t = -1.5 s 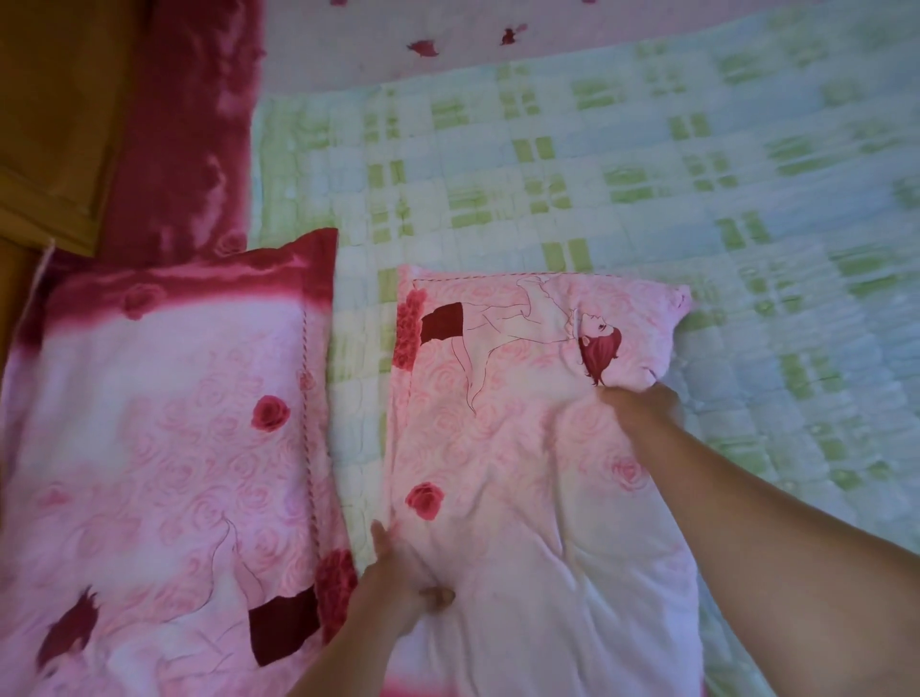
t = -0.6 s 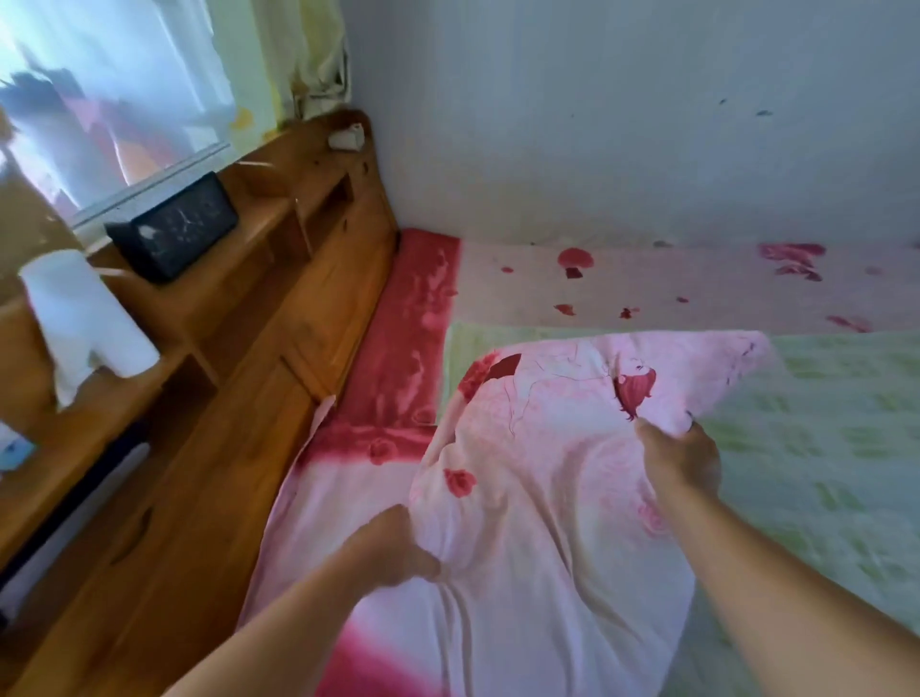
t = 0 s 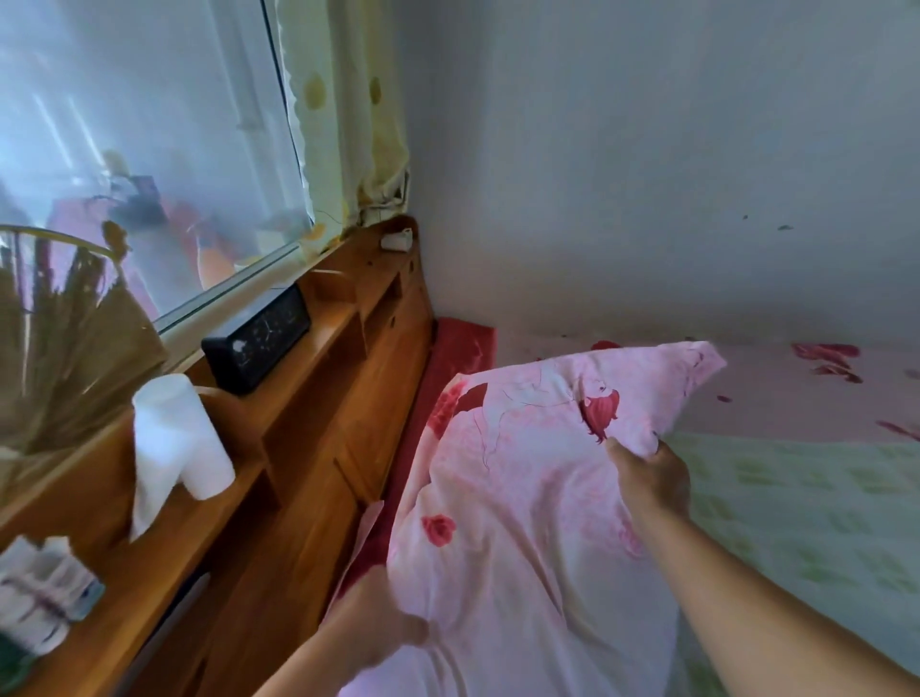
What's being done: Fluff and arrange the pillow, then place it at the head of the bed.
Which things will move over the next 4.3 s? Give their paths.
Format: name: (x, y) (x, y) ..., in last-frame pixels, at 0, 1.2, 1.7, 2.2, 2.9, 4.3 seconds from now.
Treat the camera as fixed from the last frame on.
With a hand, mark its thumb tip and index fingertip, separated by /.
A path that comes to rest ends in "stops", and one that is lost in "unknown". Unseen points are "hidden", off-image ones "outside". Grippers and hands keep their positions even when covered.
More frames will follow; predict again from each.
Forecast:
pink rose-print pillow: (532, 558) (468, 416) (461, 441) (457, 447) stops
left hand: (445, 622)/(402, 569) (433, 454)/(419, 439) (436, 540)/(428, 501) (435, 534)/(425, 500) (447, 490)/(423, 499) (455, 472)/(442, 457)
right hand: (612, 435)/(622, 442) (500, 415)/(508, 415) (509, 507)/(533, 487) (508, 497)/(535, 503) (490, 490)/(495, 471) (505, 430)/(516, 434)

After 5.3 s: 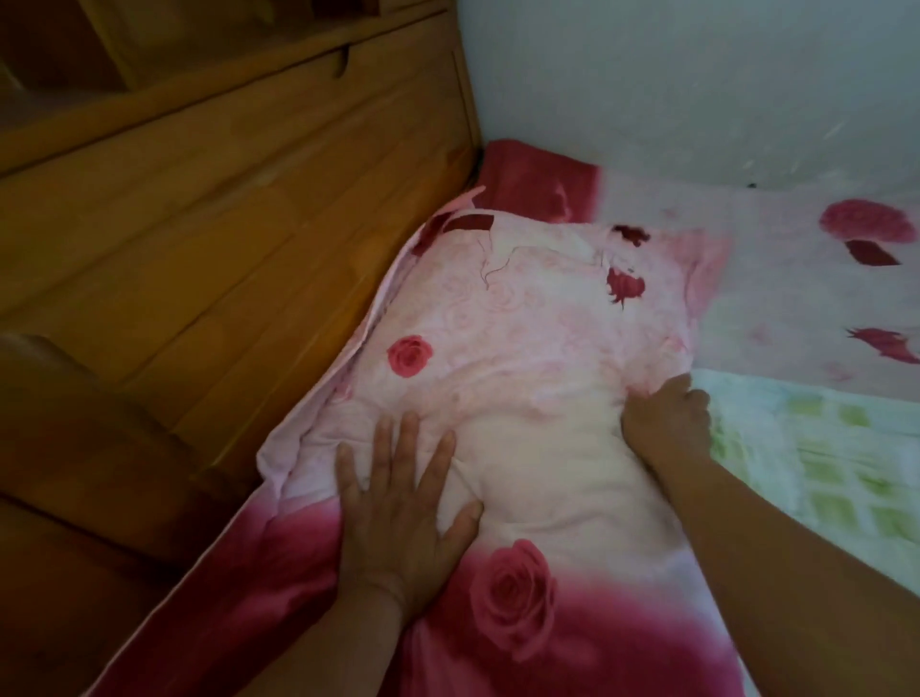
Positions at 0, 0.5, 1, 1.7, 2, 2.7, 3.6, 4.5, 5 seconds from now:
left hand: (470, 503)/(442, 442) (469, 503)/(441, 441) (479, 510)/(453, 432) outside unknown
right hand: (637, 392)/(688, 379) (564, 356)/(593, 323) (469, 609)/(501, 542) outside unknown

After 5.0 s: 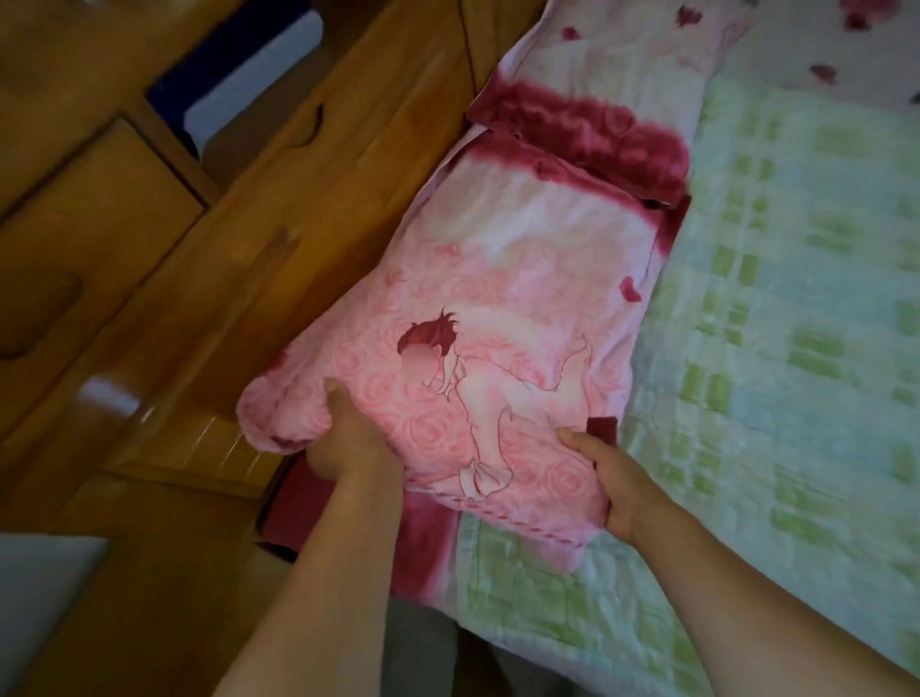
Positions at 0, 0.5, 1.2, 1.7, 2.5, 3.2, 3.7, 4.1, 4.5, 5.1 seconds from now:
pink rose-print pillow: (496, 331) (499, 346) (489, 358) (489, 358) (508, 327) (504, 343) stops
left hand: (343, 378)/(351, 421) (325, 454)/(335, 476) (438, 399)/(413, 362) (437, 385)/(413, 356) (500, 256)/(480, 266) (568, 58)/(550, 10) (557, 184)/(543, 171) (538, 190)/(525, 174) (549, 140)/(534, 111) (509, 246)/(496, 221)
right hand: (552, 440)/(547, 450) (581, 509)/(557, 534) (549, 480)/(565, 433) (499, 429)/(504, 399) (531, 266)/(546, 260) (637, 43)/(676, 2) (560, 192)/(577, 184) (561, 205)/(571, 212) (584, 155)/(611, 137) (535, 269)/(555, 251)

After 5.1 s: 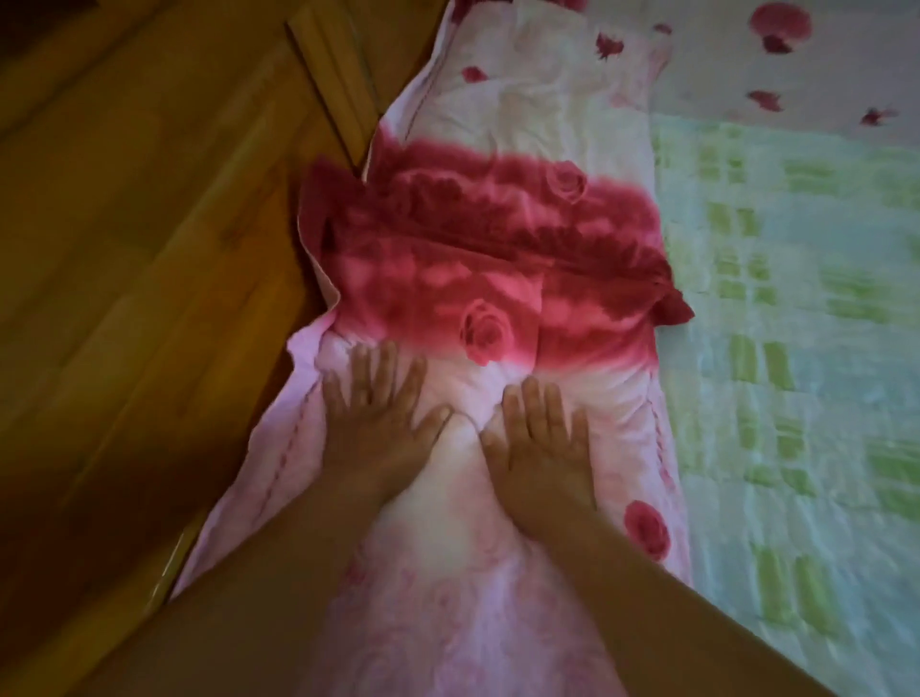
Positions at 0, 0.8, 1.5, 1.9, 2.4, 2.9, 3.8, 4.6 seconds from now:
left hand: (443, 407)/(415, 357) (378, 621)/(335, 530) outside outside outside/(342, 599) (442, 503)/(412, 394) outside outside
right hand: (492, 437)/(515, 390) (475, 655)/(499, 557) outside outside outside/(443, 648) (554, 525)/(561, 405) outside outside

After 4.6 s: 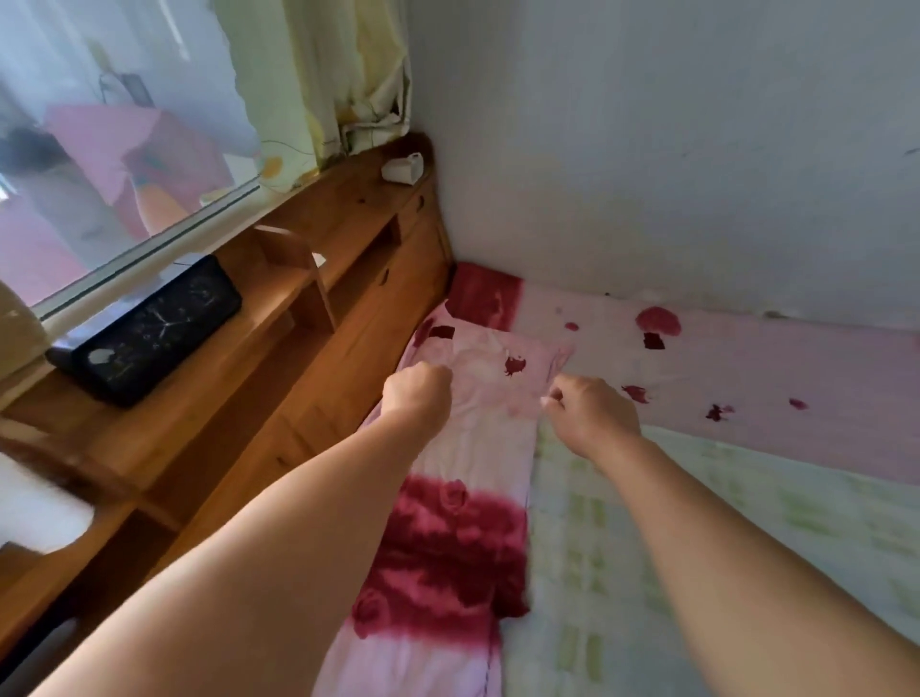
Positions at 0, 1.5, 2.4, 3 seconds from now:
left hand: (426, 387)/(438, 389) (444, 473)/(429, 454) (464, 409)/(446, 405) (461, 400)/(452, 379)
right hand: (549, 390)/(557, 401) (444, 488)/(453, 467) (471, 437)/(481, 427) (481, 379)/(492, 361)

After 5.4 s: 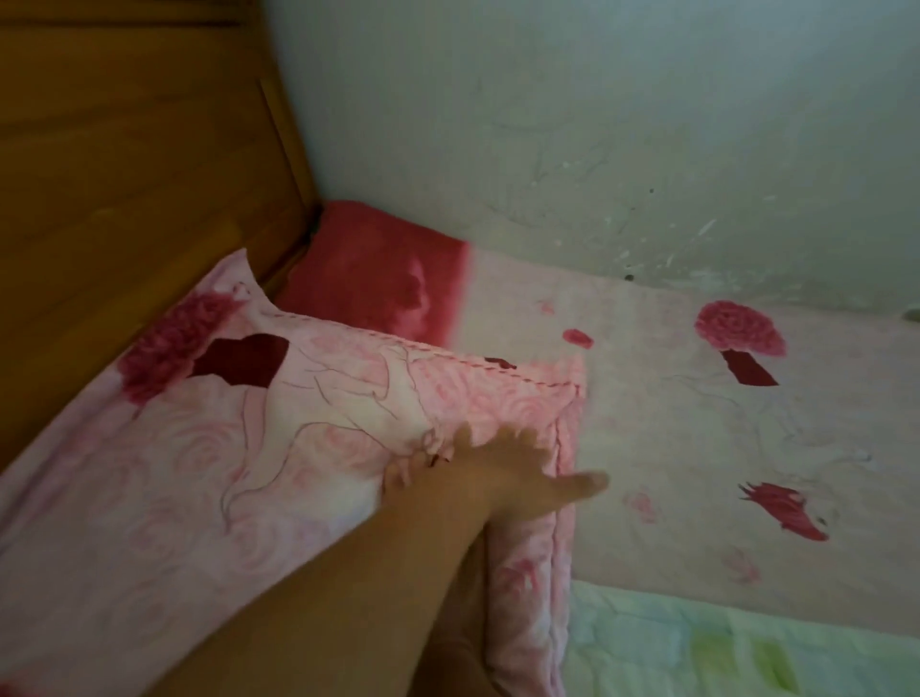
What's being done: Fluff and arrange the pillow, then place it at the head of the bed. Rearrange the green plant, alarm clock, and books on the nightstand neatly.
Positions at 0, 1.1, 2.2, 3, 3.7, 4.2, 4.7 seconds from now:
left hand: (585, 475)/(542, 431) outside/(228, 591) unknown

